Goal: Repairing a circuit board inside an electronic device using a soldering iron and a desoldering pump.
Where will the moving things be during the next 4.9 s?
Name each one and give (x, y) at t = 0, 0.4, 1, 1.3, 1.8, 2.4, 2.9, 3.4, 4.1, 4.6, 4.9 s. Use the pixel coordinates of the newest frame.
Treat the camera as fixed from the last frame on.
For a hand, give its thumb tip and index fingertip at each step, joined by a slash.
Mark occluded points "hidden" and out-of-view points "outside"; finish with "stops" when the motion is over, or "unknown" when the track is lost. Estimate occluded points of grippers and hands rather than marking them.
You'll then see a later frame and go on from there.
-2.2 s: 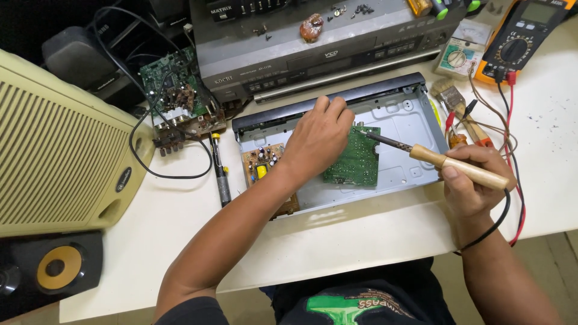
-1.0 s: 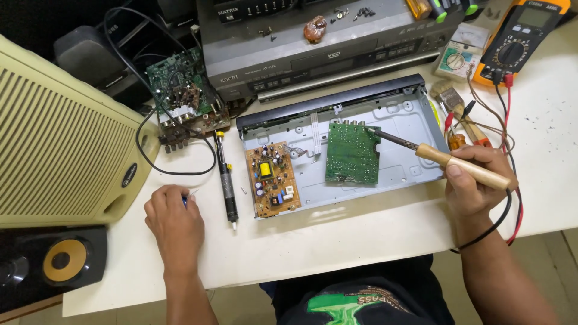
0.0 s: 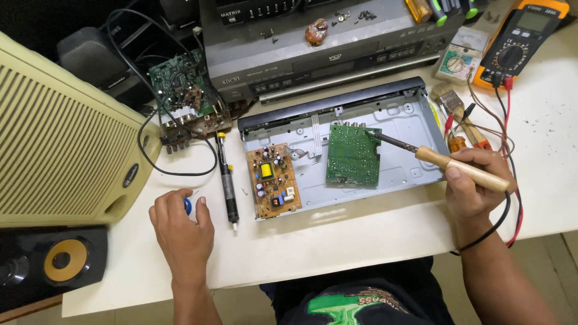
wooden-handled soldering iron: (436, 159) (438, 158) (438, 157) (438, 157) (435, 157) (423, 162) (417, 166) (411, 167) stops
blue solder wire spool: (187, 207) (174, 207) stops
square green circuit board: (353, 156) (353, 156) (353, 156) (353, 156) (356, 156) (349, 159) (342, 164) stops
left hand: (199, 200)/(190, 195) (212, 200)/(204, 194) (228, 197)/(220, 185) (231, 195)/(221, 183) (338, 183)/(349, 131) (328, 190)/(343, 132) (320, 199)/(331, 138) (320, 197)/(324, 140) (319, 196)/(324, 146) stops
right hand: (451, 169)/(457, 155) (454, 163)/(457, 157) (454, 164)/(458, 155) (453, 164)/(458, 155) (454, 163)/(458, 155) (438, 175)/(441, 161) (432, 180)/(434, 164) (424, 180)/(429, 166) stops

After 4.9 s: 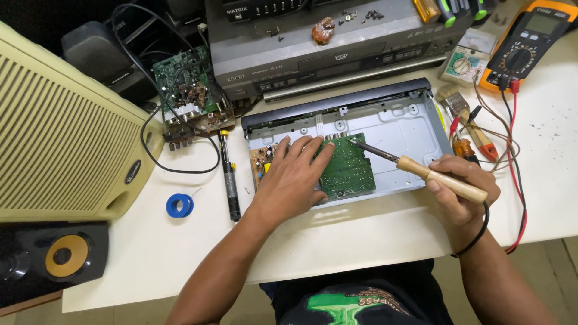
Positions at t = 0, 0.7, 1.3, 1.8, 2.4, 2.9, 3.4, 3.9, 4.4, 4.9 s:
left hand: (325, 198)/(330, 146) (324, 198)/(329, 146) (324, 198)/(329, 148) (324, 198)/(328, 148) (324, 198)/(329, 148) (324, 198)/(329, 148) (324, 198)/(328, 149) (324, 198)/(328, 148) (324, 199)/(328, 149) (265, 170)/(253, 139)
right hand: (432, 182)/(435, 167) (437, 168)/(439, 166) stops

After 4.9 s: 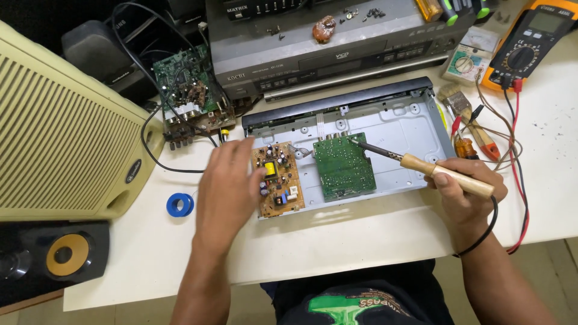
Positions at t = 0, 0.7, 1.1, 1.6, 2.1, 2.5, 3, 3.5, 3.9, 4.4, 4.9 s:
black and yellow desoldering pump: (225, 135) (228, 181) (216, 177) (198, 182) (215, 178) (201, 173) (227, 173) (203, 163) (196, 166) (219, 154) (280, 104)
left hand: (265, 169)/(253, 138) (229, 187)/(213, 158) (226, 179)/(198, 142) (204, 173)/(161, 124) (228, 170)/(201, 118) (211, 164)/(189, 167) (219, 155)/(183, 117) (207, 148)/(184, 158) (205, 165)/(176, 154) (219, 166)/(221, 131) (291, 120)/(302, 99)

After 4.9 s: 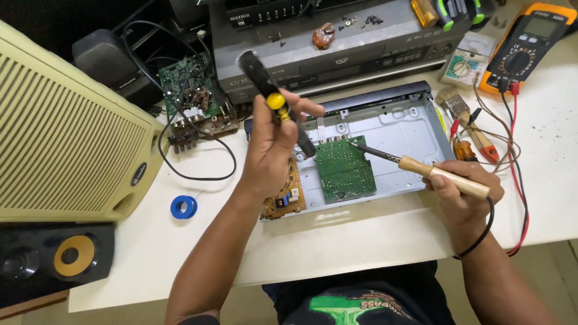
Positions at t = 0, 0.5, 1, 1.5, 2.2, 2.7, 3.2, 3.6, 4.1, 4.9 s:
black and yellow desoldering pump: (280, 107) (325, 95) (328, 99) (336, 104) (340, 107) (329, 106) (331, 110) (333, 109) (335, 108) (320, 101)
left hand: (291, 121)/(301, 101) (332, 104)/(337, 88) (336, 111)/(341, 96) (346, 115)/(349, 98) (349, 118)/(352, 103) (338, 117)/(344, 105) (339, 119)/(344, 104) (343, 118)/(347, 99) (344, 117)/(340, 80) (331, 118)/(311, 69)
right hand: (435, 171)/(438, 167) (434, 172)/(438, 168) (437, 171)/(439, 167) (436, 173)/(438, 167) (449, 174)/(446, 170) (446, 173)/(445, 169) stops

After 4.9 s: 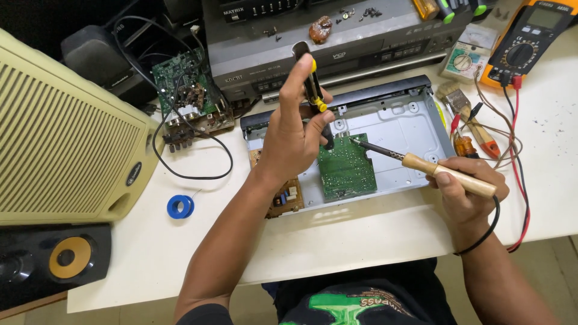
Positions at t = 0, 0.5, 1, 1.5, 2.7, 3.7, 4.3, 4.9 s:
black and yellow desoldering pump: (316, 97) (316, 95) (315, 93) (333, 102) (331, 109) (330, 110) (309, 99) (299, 89)
left hand: (328, 115)/(306, 64) (327, 112)/(316, 82) (329, 105)/(307, 62) (341, 114)/(333, 73) (338, 120)/(337, 96) (337, 122)/(319, 83) (316, 114)/(315, 101) (315, 105)/(261, 57)

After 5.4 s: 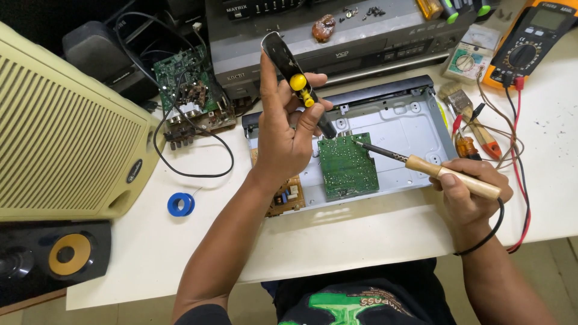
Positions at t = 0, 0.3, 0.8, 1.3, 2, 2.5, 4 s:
black and yellow desoldering pump: (303, 89) (313, 92) (330, 99) (337, 105) stops
left hand: (316, 103)/(265, 56) (320, 107)/(279, 59) (334, 114)/(301, 68) (342, 120)/(326, 75) (348, 122)/(338, 80) stops

